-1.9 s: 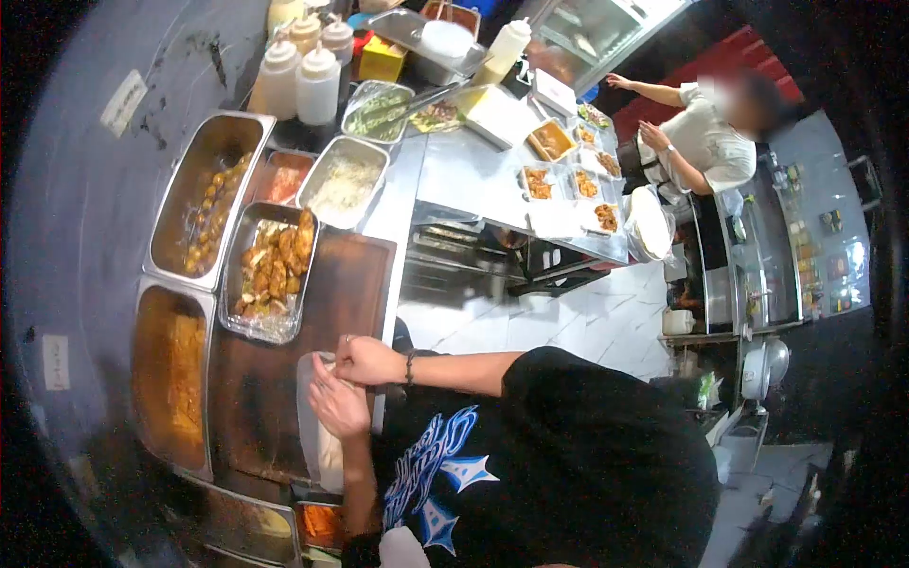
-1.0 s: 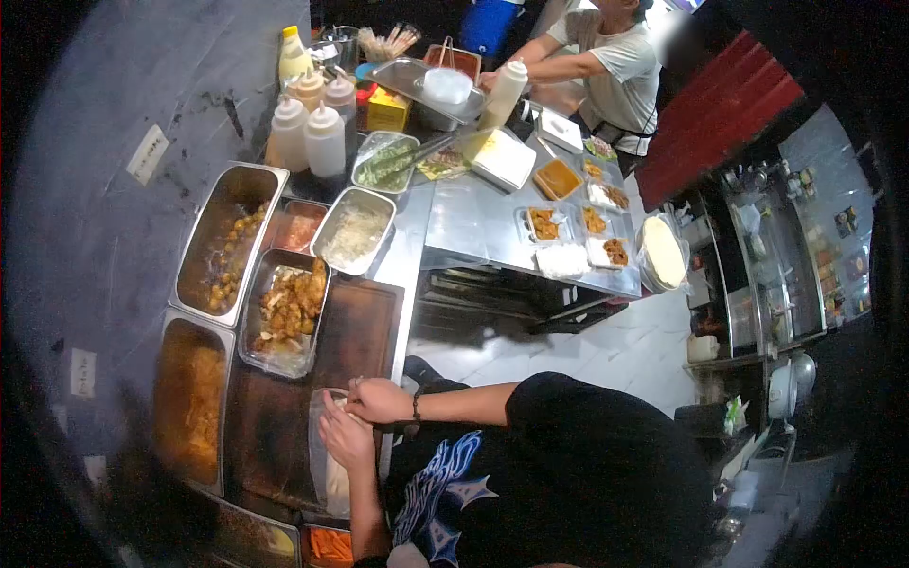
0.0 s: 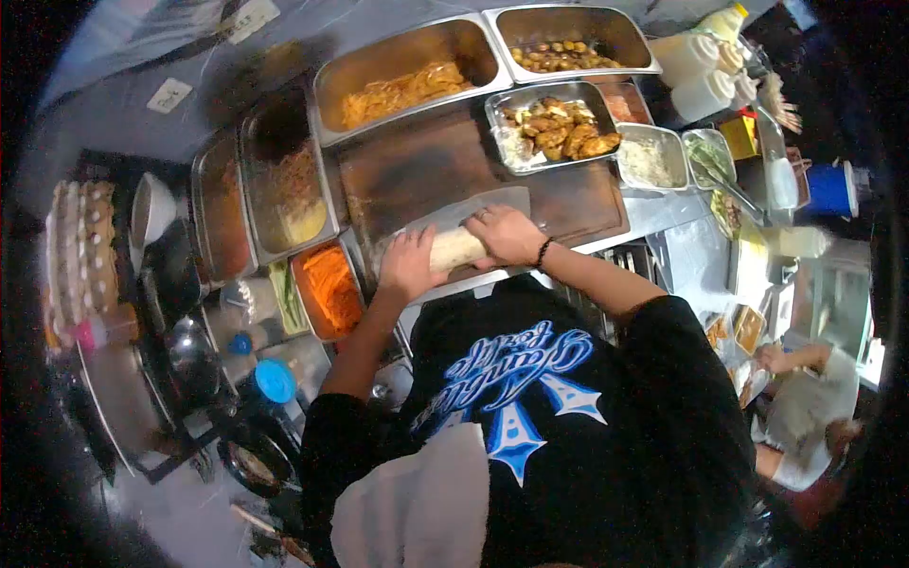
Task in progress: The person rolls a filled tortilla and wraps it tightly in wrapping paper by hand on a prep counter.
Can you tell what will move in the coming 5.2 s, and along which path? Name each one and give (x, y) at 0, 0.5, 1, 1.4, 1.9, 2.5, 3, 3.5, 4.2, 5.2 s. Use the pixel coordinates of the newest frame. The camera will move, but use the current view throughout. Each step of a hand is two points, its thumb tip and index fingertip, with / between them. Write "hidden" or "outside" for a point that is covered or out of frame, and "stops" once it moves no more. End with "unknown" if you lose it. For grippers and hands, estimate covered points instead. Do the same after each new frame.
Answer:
translucent white wrapping paper: (449, 233) (450, 229) (451, 227) (452, 231) (446, 238) (422, 250) (424, 253) (455, 257) (449, 255) (457, 231)
left hand: (442, 273)/(429, 225) (427, 272)/(422, 221) (432, 273)/(416, 219) (435, 275)/(420, 249) (419, 273)/(380, 262) (422, 256)/(419, 253) (398, 264)/(398, 261) (403, 273)/(401, 269) (410, 258)/(405, 251) (468, 281)/(434, 224)
right hand: (479, 264)/(467, 225) (468, 257)/(467, 228) (474, 264)/(467, 231) (480, 264)/(473, 217) (482, 262)/(468, 214) (413, 270)/(399, 258) (412, 269)/(398, 269) (416, 270)/(409, 271) (412, 255)/(402, 251) (487, 268)/(485, 214)

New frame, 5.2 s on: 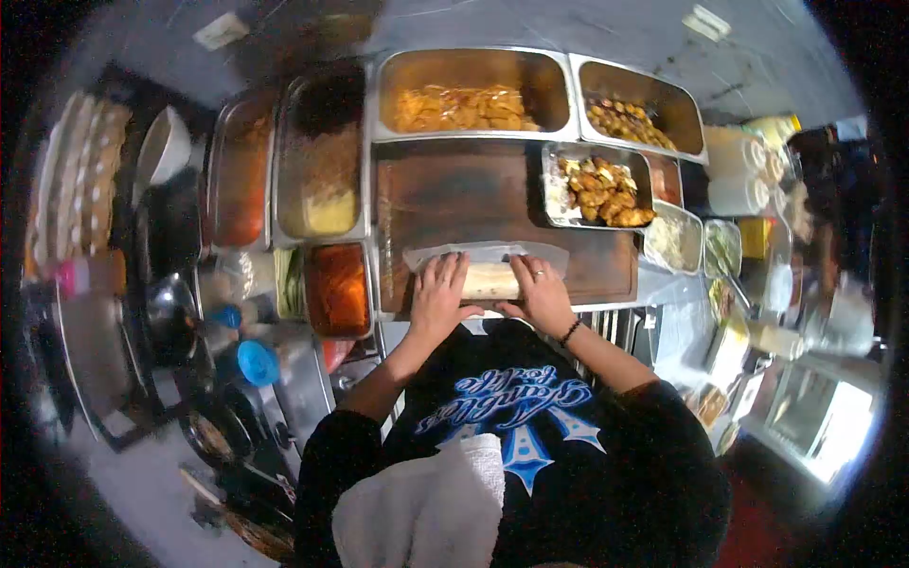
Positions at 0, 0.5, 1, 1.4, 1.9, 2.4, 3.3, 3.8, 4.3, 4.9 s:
left hand: (480, 314)/(465, 252) (479, 300)/(468, 246) (467, 292)/(465, 245) (456, 291)/(462, 246) (473, 301)/(463, 266) (498, 297)/(477, 267) (503, 295)/(494, 252) (514, 294)/(517, 255) (513, 297)/(532, 252) (512, 289)/(522, 253)
right hand: (503, 307)/(516, 256) (504, 294)/(511, 243) (503, 297)/(502, 251) (509, 296)/(499, 252) (497, 312)/(500, 256) (496, 289)/(503, 265) (493, 299)/(498, 257) (559, 260)/(560, 258) (536, 263)/(537, 252) (558, 266)/(557, 245)

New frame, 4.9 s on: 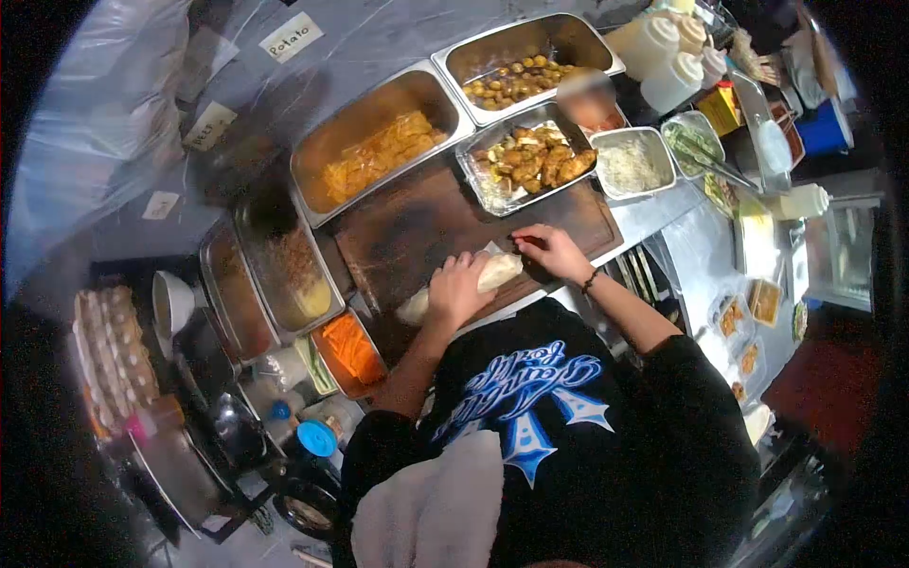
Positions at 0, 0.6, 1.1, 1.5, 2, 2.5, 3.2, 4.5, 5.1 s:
rolled filled tortilla: (460, 287) (465, 289) (460, 288) (460, 288) (455, 290) (454, 290) (454, 292) (445, 299) (454, 294)
translucent white wrapping paper: (459, 283) (462, 285) (459, 284) (458, 285) (454, 287) (452, 286) (453, 288) (443, 296) (452, 291)
left hand: (490, 292)/(483, 255) (490, 293)/(491, 253) (491, 295)/(489, 253) (490, 294)/(489, 250) (491, 292)/(489, 251) (491, 292)/(487, 251) (462, 313)/(437, 263) (462, 310)/(411, 303) (460, 311)/(433, 283)
right hand: (523, 251)/(514, 231) (497, 252)/(495, 247) (509, 278)/(515, 269) (514, 270)/(516, 268) (515, 267)/(519, 269) (502, 268)/(508, 270) (470, 305)/(457, 268) stops

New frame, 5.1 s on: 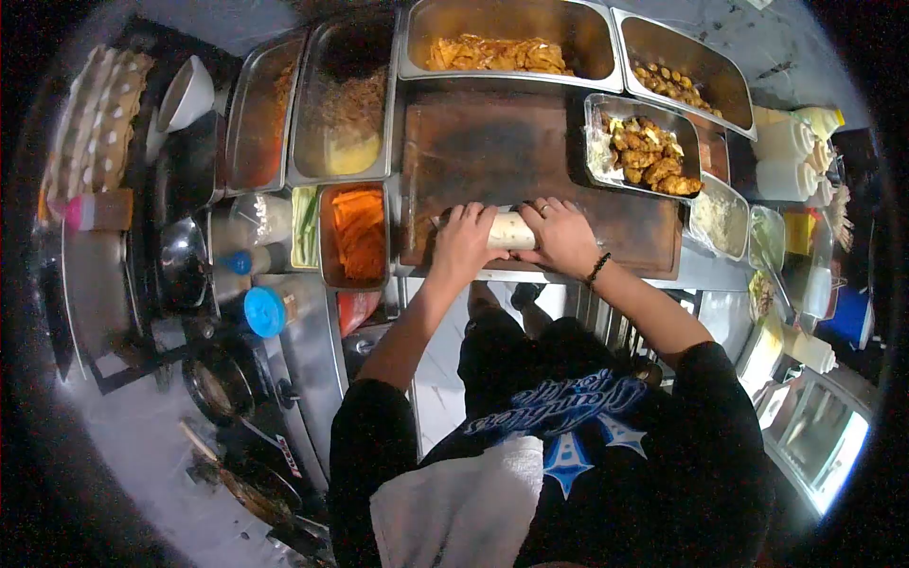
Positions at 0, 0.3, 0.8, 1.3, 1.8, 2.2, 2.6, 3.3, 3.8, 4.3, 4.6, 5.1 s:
left hand: (501, 253)/(493, 208) (510, 260)/(499, 216) (500, 257)/(498, 217) (491, 250)/(491, 225) (513, 265)/(495, 217) (447, 253)/(430, 240) (448, 233)/(441, 228) (512, 256)/(472, 196) (502, 253)/(503, 213) (509, 260)/(506, 214) (504, 253)/(508, 212) (501, 252)/(508, 216)
right hand: (522, 253)/(523, 212) (520, 255)/(526, 215) (524, 252)/(528, 219) (524, 252)/(529, 223) (522, 254)/(529, 220) (522, 256)/(527, 219) (522, 256)/(527, 219) (522, 256)/(526, 219) (541, 256)/(548, 203) (536, 254)/(548, 218) stops

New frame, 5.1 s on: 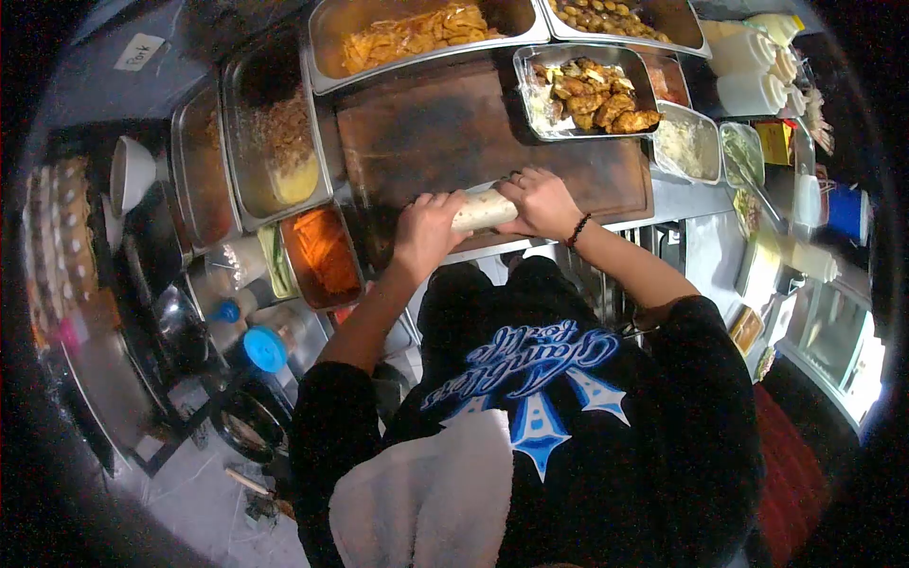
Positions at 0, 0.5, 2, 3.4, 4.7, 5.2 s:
left hand: (465, 233)/(462, 196) (477, 232)/(456, 195) (529, 214)/(529, 169) (525, 195)/(529, 171) (413, 248)/(406, 240) (413, 235)/(391, 229)
right hand: (501, 225)/(500, 190) (491, 224)/(505, 184) (555, 200)/(556, 189) (534, 195)/(542, 188) (438, 240)/(412, 219) (422, 243)/(407, 221)

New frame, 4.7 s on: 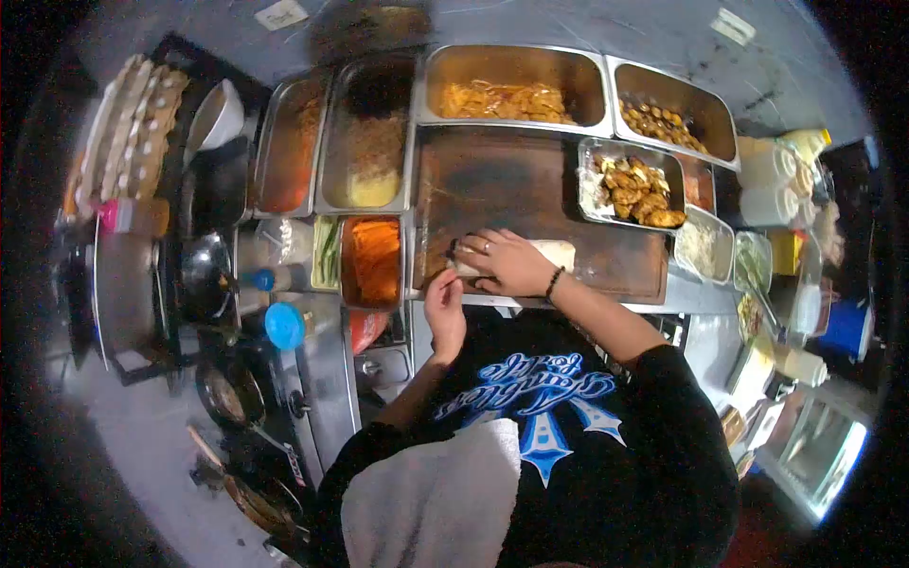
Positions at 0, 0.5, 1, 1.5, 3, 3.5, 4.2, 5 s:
left hand: (457, 279)/(452, 271) (460, 267)/(442, 257) (462, 263)/(451, 251) (474, 254)/(473, 250) (475, 251)/(462, 240) (509, 268)/(465, 221) (475, 245)/(440, 229) (475, 252)/(458, 243)
right hand: (483, 275)/(468, 252) (468, 275)/(460, 254) (470, 273)/(463, 246) (468, 271)/(459, 241) (563, 256)/(570, 247) (546, 256)/(585, 227) (560, 245)/(573, 243) (567, 252)/(571, 255)

